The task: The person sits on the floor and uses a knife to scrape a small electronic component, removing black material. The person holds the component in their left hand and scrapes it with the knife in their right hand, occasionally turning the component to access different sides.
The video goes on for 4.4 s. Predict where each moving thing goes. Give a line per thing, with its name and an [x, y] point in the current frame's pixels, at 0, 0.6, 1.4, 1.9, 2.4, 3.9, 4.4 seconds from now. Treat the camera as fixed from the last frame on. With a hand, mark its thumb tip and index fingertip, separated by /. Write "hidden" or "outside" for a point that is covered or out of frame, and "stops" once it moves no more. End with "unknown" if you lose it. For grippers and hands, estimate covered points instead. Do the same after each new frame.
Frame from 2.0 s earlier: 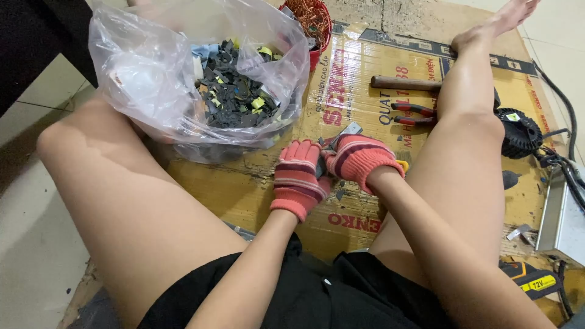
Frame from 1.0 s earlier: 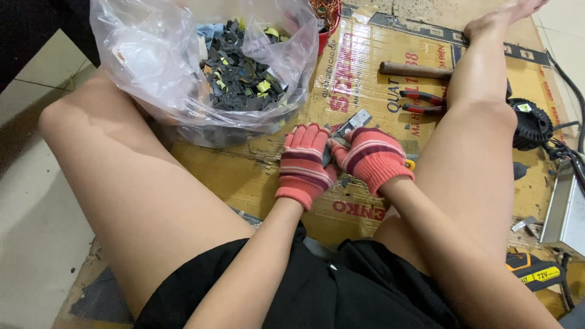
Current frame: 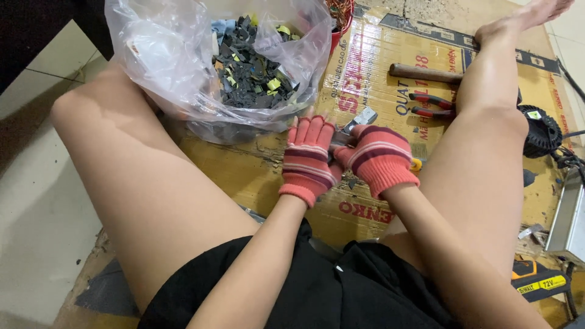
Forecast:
yellow-handled knife: [351, 144] [351, 144] [354, 144] [355, 144] [356, 145] [348, 135] [335, 136]
left hand: [342, 155]/[336, 124] [336, 161]/[332, 131] [337, 162]/[333, 137] [337, 165]/[333, 142] [337, 165]/[333, 141] [328, 168]/[308, 151] [329, 165]/[312, 148]
right hand: [342, 149]/[351, 146] [342, 150]/[363, 151] [345, 152]/[361, 150] [345, 152]/[358, 150] [343, 152]/[356, 148] [353, 137]/[355, 143] [341, 136]/[348, 149]

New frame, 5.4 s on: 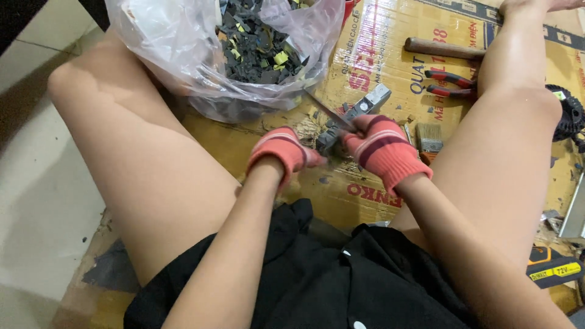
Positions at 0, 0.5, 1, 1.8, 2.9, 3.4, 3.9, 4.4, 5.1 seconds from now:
black-coated rectangular electronic component: [350, 121] [357, 113] [356, 122] [334, 139] [338, 138] [338, 137] [339, 136] [333, 140] [338, 139]
yellow-handled knife: [351, 128] [364, 126] [383, 123] [350, 147] [343, 138] [346, 135] [345, 131] [337, 125] [387, 109]
left hand: [331, 129]/[322, 112] [354, 143]/[346, 119] [347, 151]/[329, 132] [334, 156]/[298, 152] [335, 170]/[317, 158] [336, 166]/[316, 160] [335, 161]/[314, 160] [332, 165]/[307, 149] [341, 165]/[309, 152]
right hand: [353, 142]/[346, 129] [361, 143]/[365, 139] [372, 131]/[380, 130] [352, 149]/[359, 154] [343, 144]/[350, 144] [349, 143]/[354, 145] [345, 139]/[354, 140] [343, 134]/[336, 121] [381, 112]/[382, 108]

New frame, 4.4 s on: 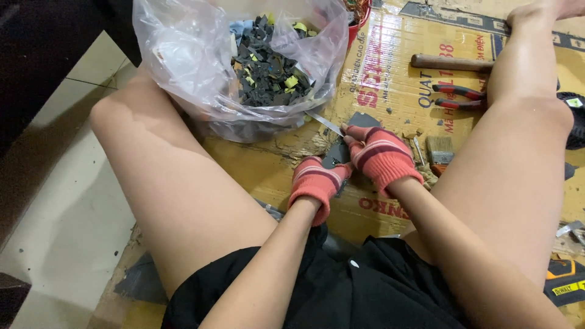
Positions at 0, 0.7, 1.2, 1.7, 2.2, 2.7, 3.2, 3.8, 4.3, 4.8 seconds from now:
yellow-handled knife: [346, 136] [393, 119] [355, 138] [351, 137] [351, 132] [360, 142] [354, 139] [350, 137] stops
right hand: [352, 145]/[344, 132] [388, 122]/[389, 117] [354, 139]/[352, 125] [353, 142]/[350, 128] [356, 144]/[350, 131] [368, 142]/[364, 122] [355, 141]/[356, 124] [349, 143]/[349, 129] [347, 144]/[347, 128] [352, 148]/[349, 131]

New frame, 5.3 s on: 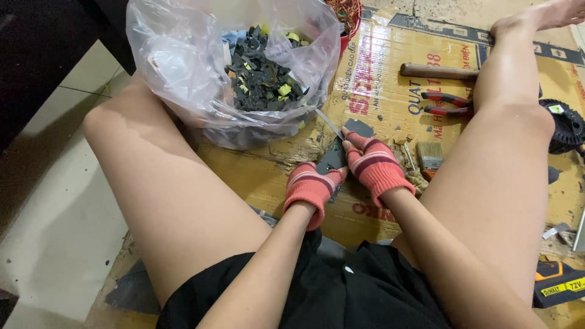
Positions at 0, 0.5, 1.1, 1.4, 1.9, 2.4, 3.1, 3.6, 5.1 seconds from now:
black-coated rectangular electronic component: [336, 155] [338, 154] [335, 158] [334, 157] [351, 151] [352, 128] [348, 124] [348, 143] [334, 163]
yellow-handled knife: [345, 140] [348, 139] [345, 141] [343, 141] [377, 124] [399, 110] [400, 108] [393, 133] [376, 138]
left hand: [343, 172]/[314, 173] [345, 185]/[318, 169] [341, 180]/[317, 169] [338, 178]/[319, 169] [346, 175]/[330, 169] [335, 152]/[328, 156] [343, 150]/[325, 149] [342, 159]/[326, 133] [344, 175]/[343, 178]
right hand: [346, 147]/[343, 136] [350, 144]/[348, 129] [347, 148]/[345, 135] [344, 148]/[345, 135] [379, 131]/[383, 125] [419, 94]/[396, 115] [418, 97]/[392, 105] [390, 109]/[385, 136] [372, 138]/[365, 151]

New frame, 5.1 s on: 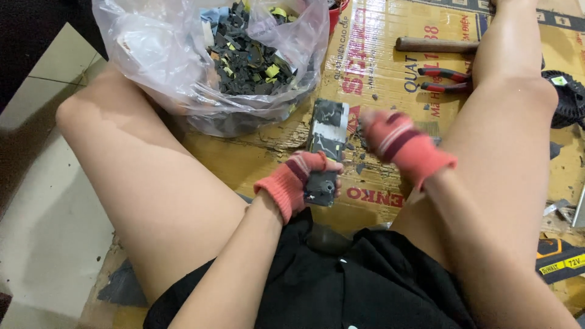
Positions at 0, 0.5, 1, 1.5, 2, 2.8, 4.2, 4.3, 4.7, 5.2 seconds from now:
black-coated rectangular electronic component: [325, 149] [326, 159] [327, 158] [327, 158] [327, 161] [328, 163] [352, 200] [348, 187] [328, 156] [321, 156]
yellow-handled knife: [367, 122] [345, 155] [342, 142] [336, 133] [324, 126] [344, 148] [346, 111] [346, 104] [360, 113] [347, 131]
left hand: [336, 161]/[335, 164] [333, 167]/[334, 170] [334, 167]/[335, 172] [332, 171]/[334, 169] [334, 173]/[334, 172] [333, 176]/[335, 174] [357, 198]/[354, 219] [349, 196]/[351, 205] [330, 158]/[334, 158] [311, 124]/[334, 149]
right hand: [363, 122]/[357, 135] [350, 150]/[359, 166] [348, 144]/[360, 156] [341, 126]/[357, 142] [329, 119]/[351, 132] [353, 150]/[359, 166] [347, 111]/[365, 119] [346, 110]/[363, 118] [362, 114]/[362, 113] [352, 138]/[345, 134]

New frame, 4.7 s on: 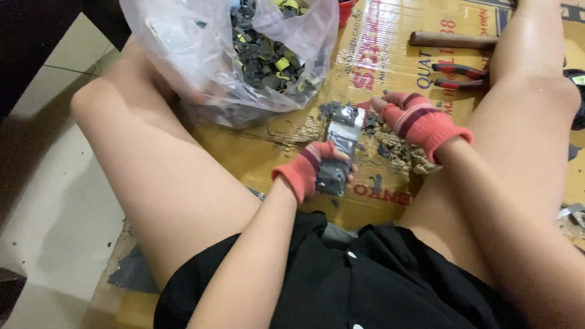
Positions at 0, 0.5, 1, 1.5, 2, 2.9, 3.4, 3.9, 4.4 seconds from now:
yellow-handled knife: [376, 106] [361, 124] [352, 129] [347, 126] [350, 130] [357, 128] [366, 112] [355, 124] [352, 130]
left hand: [342, 151]/[346, 151] [325, 116]/[346, 142] [340, 143]/[342, 149] [336, 144]/[341, 151] [337, 145]/[342, 154] stops
right hand: [378, 107]/[377, 106] [367, 131]/[359, 126] [355, 124]/[361, 138] [348, 122]/[357, 141] [353, 127]/[360, 147] [340, 131]/[354, 139] [341, 126]/[361, 119] [359, 126]/[361, 132] [357, 127]/[359, 148]

